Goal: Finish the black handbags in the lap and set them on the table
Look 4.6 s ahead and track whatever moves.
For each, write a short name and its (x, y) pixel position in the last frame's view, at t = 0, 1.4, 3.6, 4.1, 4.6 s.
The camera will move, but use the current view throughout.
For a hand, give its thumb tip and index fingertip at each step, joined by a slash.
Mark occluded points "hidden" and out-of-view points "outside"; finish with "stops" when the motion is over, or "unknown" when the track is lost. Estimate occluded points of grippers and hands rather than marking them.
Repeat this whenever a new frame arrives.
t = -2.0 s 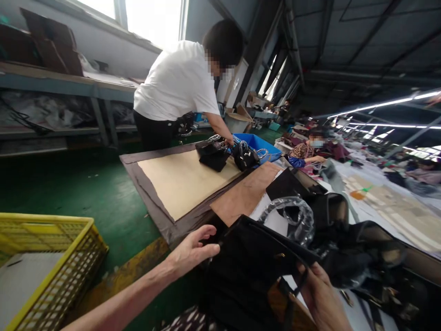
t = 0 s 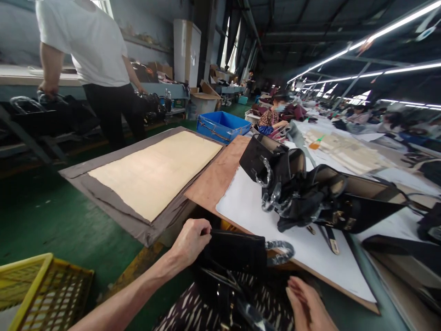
black handbag with plastic-wrapped handles: (231, 271) (222, 273) hidden hidden (215, 272)
right hand: (284, 290)/(285, 277) (232, 231)/(233, 238) unknown

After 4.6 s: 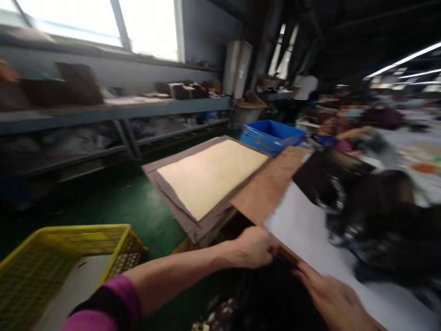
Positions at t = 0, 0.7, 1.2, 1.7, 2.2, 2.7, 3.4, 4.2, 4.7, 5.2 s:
black handbag with plastic-wrapped handles: (272, 296) (284, 318) (280, 317) (280, 316) (288, 314) (283, 316) hidden hidden (280, 300) (293, 320)
left hand: (281, 264)/(280, 264) (275, 253)/(276, 256) (274, 252)/(276, 257) (274, 250)/(280, 250) (274, 268)/(281, 246) (273, 254)/(277, 253) (278, 251)/(283, 249) unknown
right hand: (288, 266)/(289, 268) (301, 270)/(306, 277) (294, 262)/(288, 263) (288, 257)/(281, 254) (288, 256)/(289, 263) (292, 262)/(290, 265) unknown

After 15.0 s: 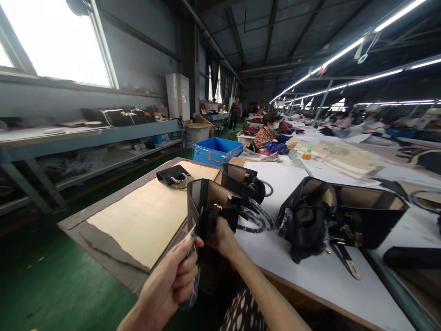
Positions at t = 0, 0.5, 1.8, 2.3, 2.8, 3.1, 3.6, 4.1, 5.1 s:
black handbag with plastic-wrapped handles: (212, 216) (203, 214) outside (291, 311) (261, 326) outside (252, 327) outside outside
left hand: (194, 239)/(201, 245) (187, 250)/(195, 262) (278, 300)/(295, 296) unknown

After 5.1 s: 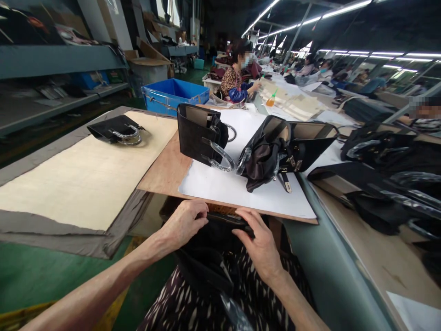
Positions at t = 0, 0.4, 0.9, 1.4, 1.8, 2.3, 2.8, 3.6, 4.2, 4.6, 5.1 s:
black handbag with plastic-wrapped handles: (207, 255) (209, 250) (208, 251) (208, 251) (207, 251) (201, 250) (203, 251) (201, 254) (197, 258) (201, 266) (212, 257)
left hand: (204, 220)/(202, 225) (205, 217)/(204, 222) (205, 216)/(205, 220) (207, 215)/(207, 220) (206, 216)/(205, 220) (192, 228)/(194, 209) (185, 227)/(191, 224) (191, 225)/(193, 224) (190, 229)/(183, 229) (194, 249)/(187, 222) (160, 226)/(163, 225)
right hand: (237, 228)/(234, 213) (235, 224)/(233, 219) (237, 218)/(232, 219) (230, 219)/(228, 222) (228, 216)/(225, 220) (223, 217)/(221, 220) (224, 214)/(222, 215) (199, 217)/(201, 222) (194, 219)/(194, 223) (189, 229)/(186, 229) (213, 200)/(215, 209)

